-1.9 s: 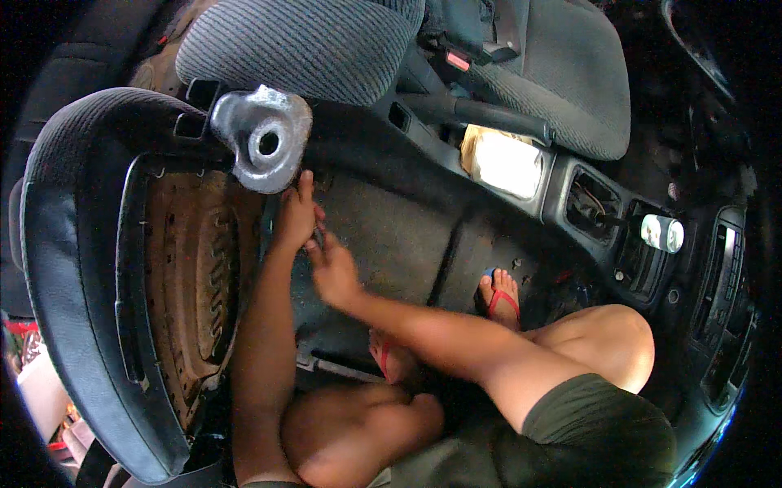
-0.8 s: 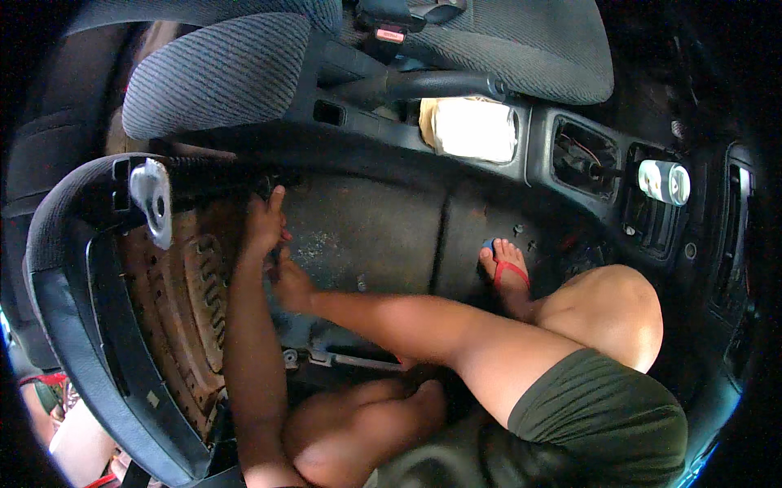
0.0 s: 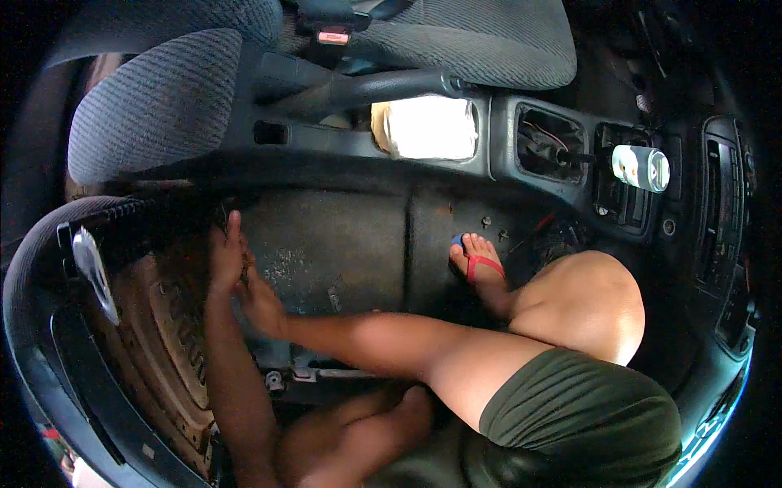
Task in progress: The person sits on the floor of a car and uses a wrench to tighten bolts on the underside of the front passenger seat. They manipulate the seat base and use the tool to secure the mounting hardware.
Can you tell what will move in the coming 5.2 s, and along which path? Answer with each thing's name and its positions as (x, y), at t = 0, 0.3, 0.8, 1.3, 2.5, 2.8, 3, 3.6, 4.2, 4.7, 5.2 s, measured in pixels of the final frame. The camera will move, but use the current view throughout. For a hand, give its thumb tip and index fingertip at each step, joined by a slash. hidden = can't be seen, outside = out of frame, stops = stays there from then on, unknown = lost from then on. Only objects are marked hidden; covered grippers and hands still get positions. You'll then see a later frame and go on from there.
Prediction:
ratchet wrench with socket extension: (242, 260) (262, 227) (262, 253) (268, 211) (262, 223) (260, 250) (252, 263) (262, 222) (253, 243) (266, 226) (261, 239)
left hand: (236, 213)/(239, 242) (236, 198)/(258, 213) (239, 206)/(250, 230) (238, 193)/(260, 200) (235, 200)/(262, 218) (241, 212)/(254, 231) (237, 222)/(232, 230) (239, 202)/(256, 217) (233, 211)/(237, 218) (243, 201)/(259, 215) (242, 204)/(251, 221)
right hand: (239, 282)/(242, 257) (272, 253)/(275, 237) (260, 268)/(265, 253) (278, 218)/(305, 207) (274, 249)/(282, 237) (259, 272)/(268, 272) (247, 281)/(255, 281) (265, 242)/(281, 244) (258, 260)/(266, 258) (266, 241)/(282, 245) (259, 250)/(267, 243)

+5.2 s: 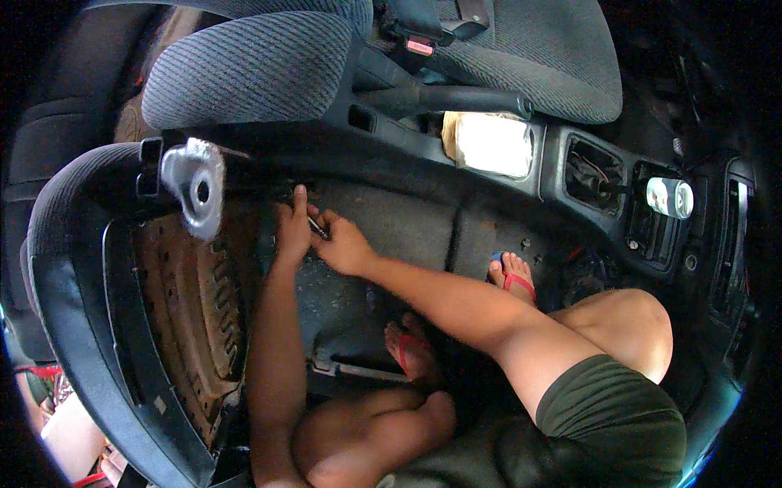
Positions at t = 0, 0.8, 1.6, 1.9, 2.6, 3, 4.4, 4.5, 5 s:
ratchet wrench with socket extension: (315, 224) (307, 207) (316, 219) (330, 222) (301, 235) (322, 208) (320, 240) (334, 221) (290, 251)
left hand: (303, 187)/(306, 206) (290, 174)/(292, 182) (310, 199)/(299, 195) (313, 186)/(310, 184) (301, 200)/(309, 221) (304, 188)/(314, 196) (311, 200)/(305, 209) (307, 181)/(320, 192) (296, 206)/(289, 217)
right hand: (312, 234)/(321, 230) (313, 233)/(317, 205) (319, 258)/(318, 241) (320, 223)/(325, 231) (293, 239)/(293, 245) (331, 233)/(326, 217) (307, 254)/(309, 253) (336, 250)/(327, 238) (283, 262)/(286, 268)

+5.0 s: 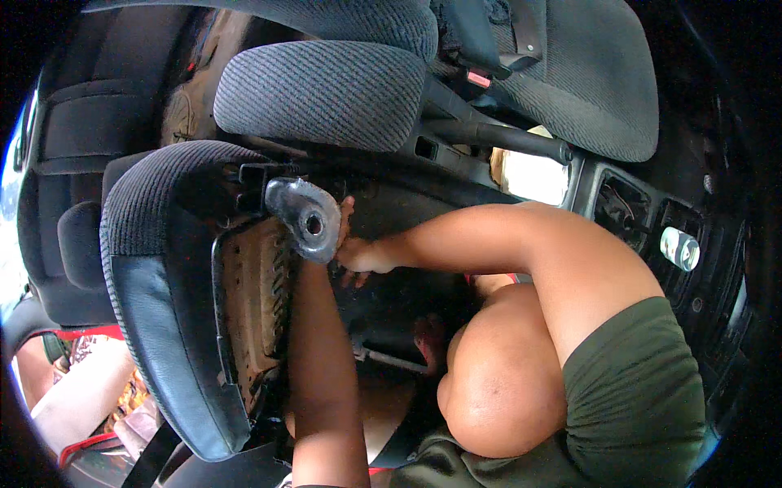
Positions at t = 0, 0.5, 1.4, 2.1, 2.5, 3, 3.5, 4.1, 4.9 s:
ratchet wrench with socket extension: (338, 244) (379, 193) (359, 195) (350, 196) (357, 200) (335, 205) (398, 198) (363, 194) (352, 191)
left hand: (347, 203)/(338, 211) (379, 175)/(388, 186) (369, 185)/(371, 206) (364, 188)/(364, 209) (358, 188)/(375, 201) (348, 209)/(345, 222) (360, 174)/(377, 173) (368, 179)/(384, 185) (360, 178)/(374, 186)
right hand: (333, 254)/(333, 259) (411, 234)/(420, 239) (429, 233)/(442, 244) (455, 225)/(462, 222) (457, 227)/(462, 224) (464, 235)/(465, 229) stops

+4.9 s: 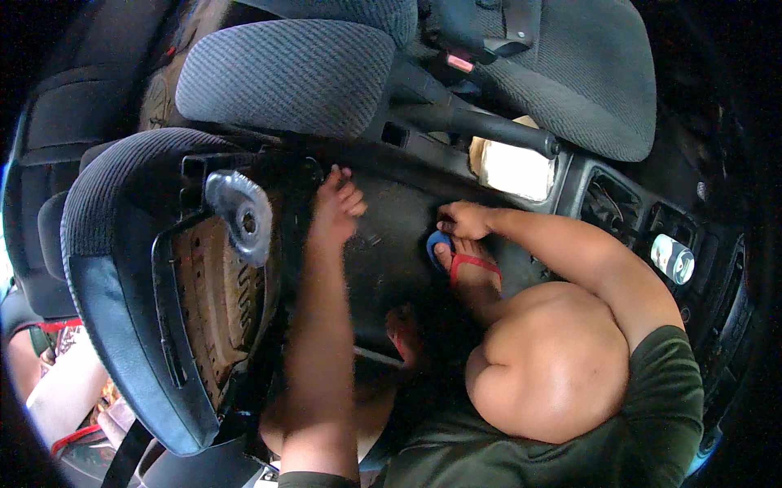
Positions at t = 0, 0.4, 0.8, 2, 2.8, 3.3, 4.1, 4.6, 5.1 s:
ratchet wrench with socket extension: (323, 181) (385, 227) (399, 233) (399, 233) (323, 201) (319, 187) (305, 198) (312, 198) (313, 195)
left hand: (332, 166)/(346, 175) (394, 220)/(384, 223) (348, 198)/(331, 196) (345, 184)/(330, 185) (331, 198)/(309, 195) (327, 187)/(312, 174) (317, 198)/(300, 191) stops
right hand: (439, 226)/(440, 220) (440, 227)/(441, 223) (452, 232)/(452, 225) (465, 234)/(466, 231) stops

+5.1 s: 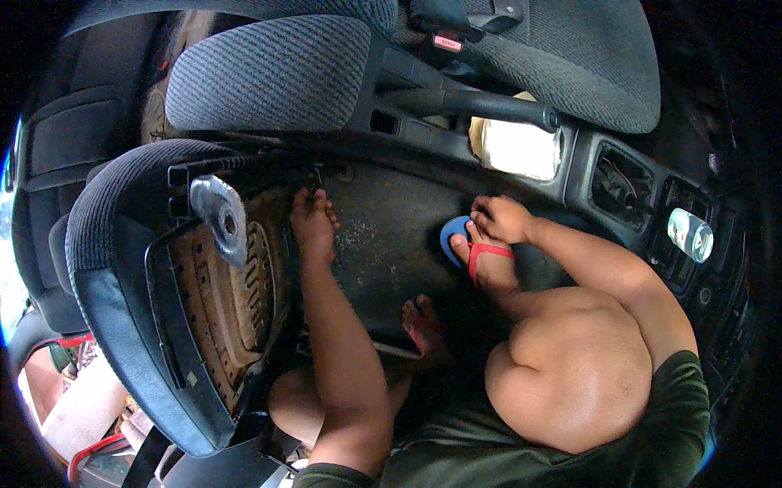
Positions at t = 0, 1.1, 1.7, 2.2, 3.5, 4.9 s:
ratchet wrench with socket extension: (316, 193) (311, 198) (396, 254) (405, 280) (390, 301) (385, 295)
left hand: (322, 192)/(308, 188) (313, 187)/(310, 185) (393, 271)/(390, 247) (401, 304)/(406, 271) (403, 314)/(404, 292) (392, 307)/(406, 296)
right hand: (477, 217)/(479, 214) (432, 214)/(433, 204) (398, 230)/(378, 217) (415, 237)/(387, 233) (410, 258)/(379, 242) (409, 260)/(377, 253)

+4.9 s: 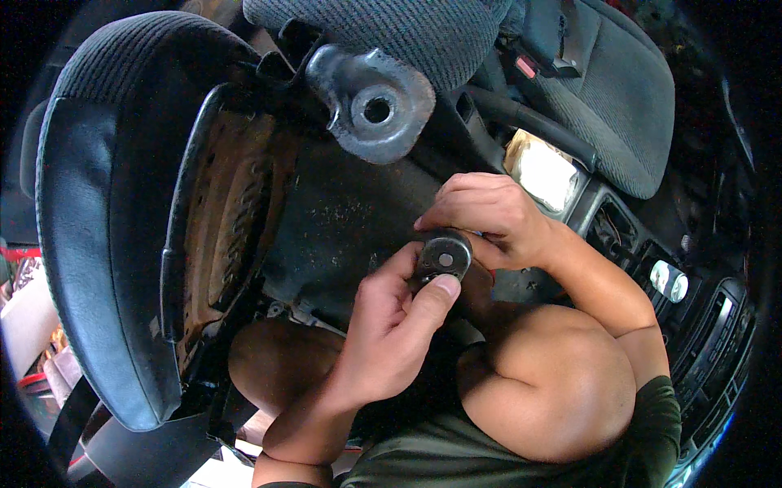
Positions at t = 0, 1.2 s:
ratchet wrench with socket extension: (441, 265) (331, 152)
left hand: (448, 279)/(457, 272) (348, 140)/(322, 145)
right hand: (454, 238)/(430, 222) (447, 243)/(447, 220)

